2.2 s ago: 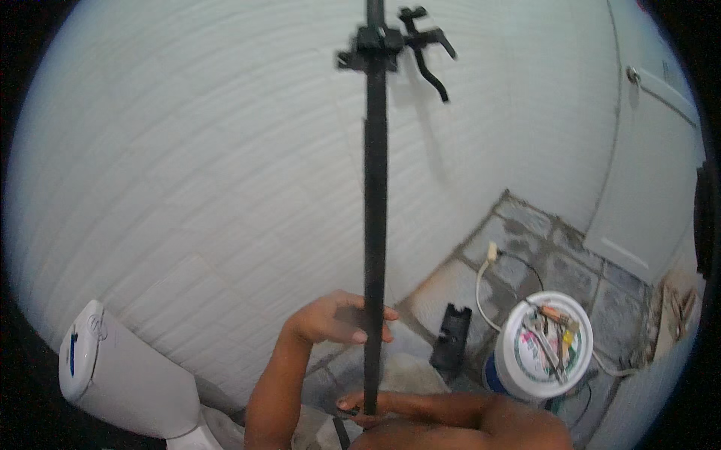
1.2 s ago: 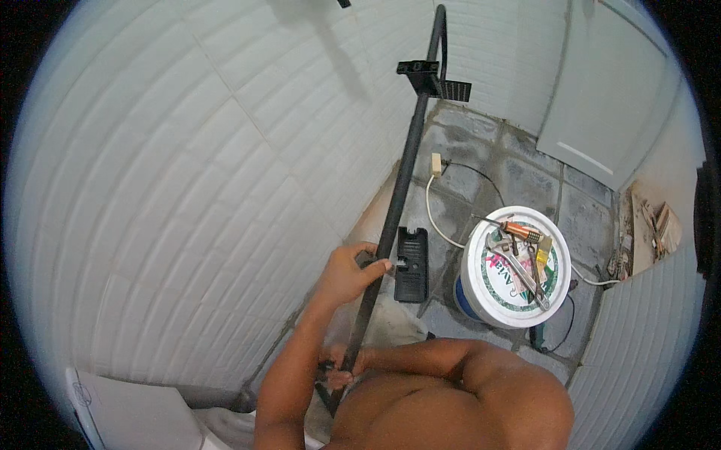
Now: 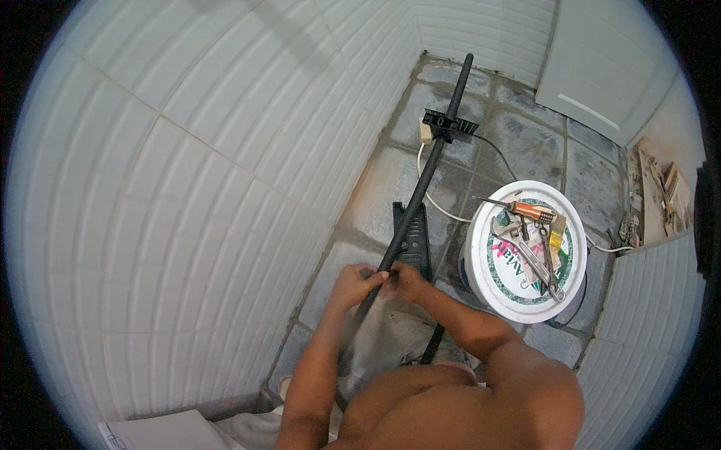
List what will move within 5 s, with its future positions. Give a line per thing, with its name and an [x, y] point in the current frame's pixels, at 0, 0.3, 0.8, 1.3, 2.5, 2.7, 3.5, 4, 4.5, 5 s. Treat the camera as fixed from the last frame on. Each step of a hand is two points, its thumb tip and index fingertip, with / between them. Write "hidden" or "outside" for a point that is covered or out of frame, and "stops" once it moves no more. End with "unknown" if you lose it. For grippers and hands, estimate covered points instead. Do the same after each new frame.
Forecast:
black shower riser pipe: [415, 202] [405, 225] [399, 248] [400, 252] [419, 236] [416, 236] [367, 279] [356, 309] stops
black slotted shelf tray: [413, 241] [413, 241] [413, 241] [413, 241] [419, 239] [425, 238] [341, 315] [317, 347] [311, 354] [314, 355]
small black plastic clip: hidden hidden [429, 280] hidden hidden hidden hidden [367, 349] [313, 354] [317, 353]
left hand: [384, 277]/[375, 276] [352, 306]/[350, 309] [348, 345]/[342, 342] [347, 352]/[343, 350] [339, 382]/[336, 380] [332, 377]/[330, 373] [342, 354]/[332, 323] [331, 370]/[324, 351] [335, 376]/[319, 340] [337, 378]/[324, 342]
right hand: [389, 264]/[383, 268] [412, 231]/[413, 230] [431, 272]/[429, 270] [428, 289]/[415, 285] [432, 266]/[441, 265] [438, 264]/[441, 263] [405, 330]/[412, 328] [372, 343]/[370, 331] [333, 353]/[318, 358] [344, 360]/[328, 357]

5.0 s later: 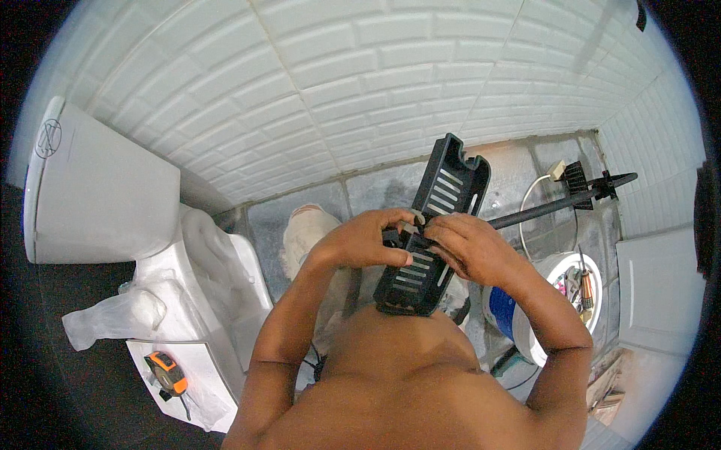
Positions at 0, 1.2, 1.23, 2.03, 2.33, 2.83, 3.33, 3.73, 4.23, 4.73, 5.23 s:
black shower riser pipe: [501, 222] [492, 228] [492, 228] [487, 226] stops
black slotted shelf tray: [434, 225] [435, 225] [437, 225] [413, 216] [408, 215] [410, 214] [410, 219] [408, 216] [413, 220] [418, 213] [397, 218]
small black plastic clip: [422, 226] [420, 232] [422, 233] [396, 220] [392, 221] [392, 218] [392, 220] [392, 217] [399, 216] [406, 209] [386, 220]
left hand: [408, 264]/[418, 222] [400, 274]/[419, 233] [400, 274]/[419, 234] [389, 235]/[385, 222] [391, 240]/[386, 224] [400, 250]/[389, 221] [402, 257]/[393, 222] [400, 257]/[397, 223] [401, 261]/[404, 224] [376, 223]/[377, 219] [383, 221]/[380, 223]
right hand: [441, 255]/[431, 238] [447, 233]/[429, 222] [451, 233]/[430, 221] [426, 218]/[410, 213] [441, 220]/[411, 214] [442, 216]/[412, 214] [429, 222]/[412, 214] [413, 219]/[433, 194] [405, 220]/[436, 196] [415, 205]/[429, 196] [398, 214]/[404, 198]

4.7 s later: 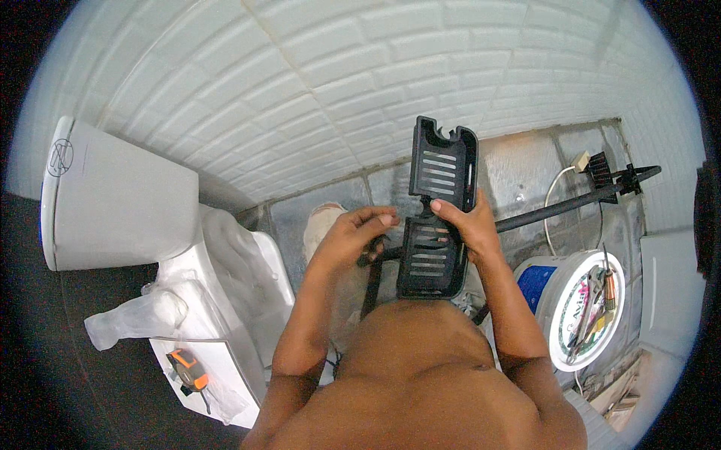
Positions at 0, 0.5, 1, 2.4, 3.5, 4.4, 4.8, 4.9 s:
black slotted shelf tray: [438, 210] [416, 216] [412, 218] [417, 211] stops
small black plastic clip: [426, 207] [405, 218] [398, 227] [359, 218] [390, 215] stops
left hand: [394, 222]/[397, 217] [402, 219]/[400, 221] [402, 227]/[400, 222] [345, 207]/[370, 200] [380, 221]/[390, 200] [398, 215]/[387, 199] [399, 214]/[395, 200] [400, 213]/[396, 199]
right hand: [434, 203]/[450, 192] [417, 212]/[425, 195] [411, 227]/[444, 188] [418, 216]/[428, 218] [419, 215]/[433, 216] [414, 213]/[428, 213] stops

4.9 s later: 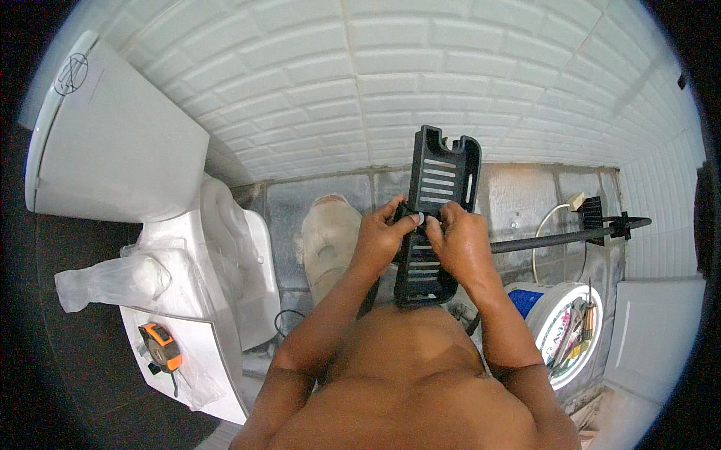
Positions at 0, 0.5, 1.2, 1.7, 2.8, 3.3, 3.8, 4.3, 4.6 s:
black slotted shelf tray: [436, 216] [435, 217] [439, 218] [439, 217] [436, 222] [440, 224] [448, 228] stops
small black plastic clip: [404, 214] [403, 213] [408, 215] [405, 214] [401, 220] [406, 226] [414, 232] [416, 232] [420, 233]
left hand: [417, 217]/[411, 203] [415, 220]/[411, 204] [422, 223]/[416, 205] [420, 220]/[409, 208] [389, 220]/[410, 204] [400, 231]/[407, 210] [409, 240]/[414, 217] [413, 240]/[418, 219] [415, 242]/[420, 221]
right hand: [432, 219]/[444, 222] [430, 219]/[443, 219] [436, 221]/[447, 223] [438, 224]/[448, 224] [439, 227]/[450, 229] [446, 231]/[454, 230] [456, 240]/[459, 237] stops

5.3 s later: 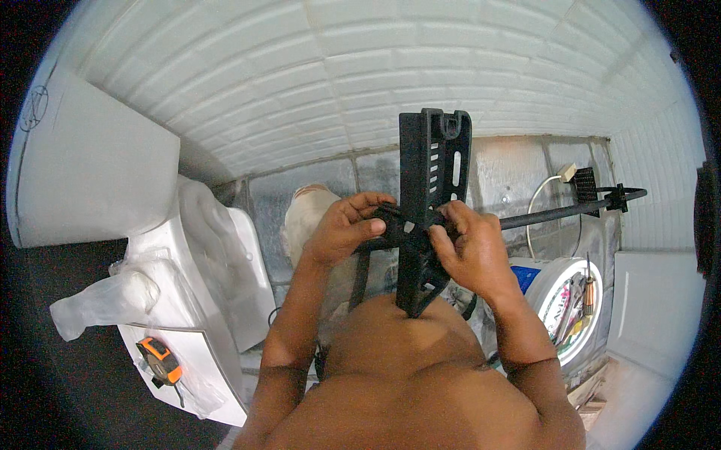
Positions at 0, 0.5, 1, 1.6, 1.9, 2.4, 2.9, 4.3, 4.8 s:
black slotted shelf tray: [428, 211] [426, 211] [420, 206] [441, 212] [499, 214] [525, 272] [494, 254] [491, 231] [491, 230]
small black plastic clip: [389, 223] [394, 217] [397, 207] [400, 198] [402, 193] [441, 204] [460, 211] [479, 228] [471, 229]
left hand: [383, 227]/[391, 201] [396, 229]/[403, 204] [399, 223]/[407, 195] [415, 217]/[421, 198] [397, 189]/[402, 181] [439, 196]/[440, 192] [459, 205]/[459, 198] [477, 227]/[471, 217] [470, 227]/[465, 215]
right hand: [436, 227]/[443, 218] [434, 224]/[441, 215] [428, 219]/[438, 220] [444, 219]/[454, 232] [501, 218]/[504, 234] [530, 273]/[529, 284] [504, 251]/[500, 257] [506, 238]/[493, 233] [507, 241]/[488, 235]

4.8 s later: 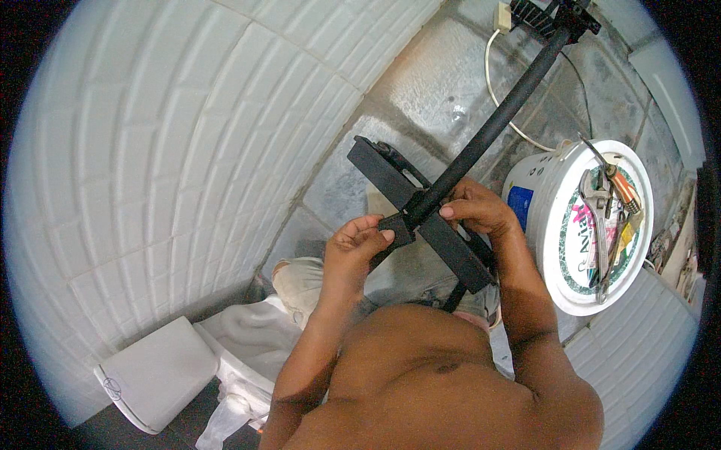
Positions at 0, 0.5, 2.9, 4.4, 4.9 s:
black shower riser pipe: [479, 144] [479, 144] [491, 157] [499, 150] [494, 154]
black slotted shelf tray: [421, 211] [422, 213] [436, 209] stops
small black plastic clip: [395, 231] [399, 233] [420, 228] [434, 221] [432, 221]
left hand: [388, 234]/[381, 219] [392, 239]/[385, 230] [430, 253]/[412, 214] [440, 240]/[415, 212] [437, 245]/[417, 215]
right hand: [444, 215]/[429, 212] [443, 211]/[434, 215] [447, 224]/[442, 211] [447, 245]/[458, 214] [447, 249]/[462, 215]

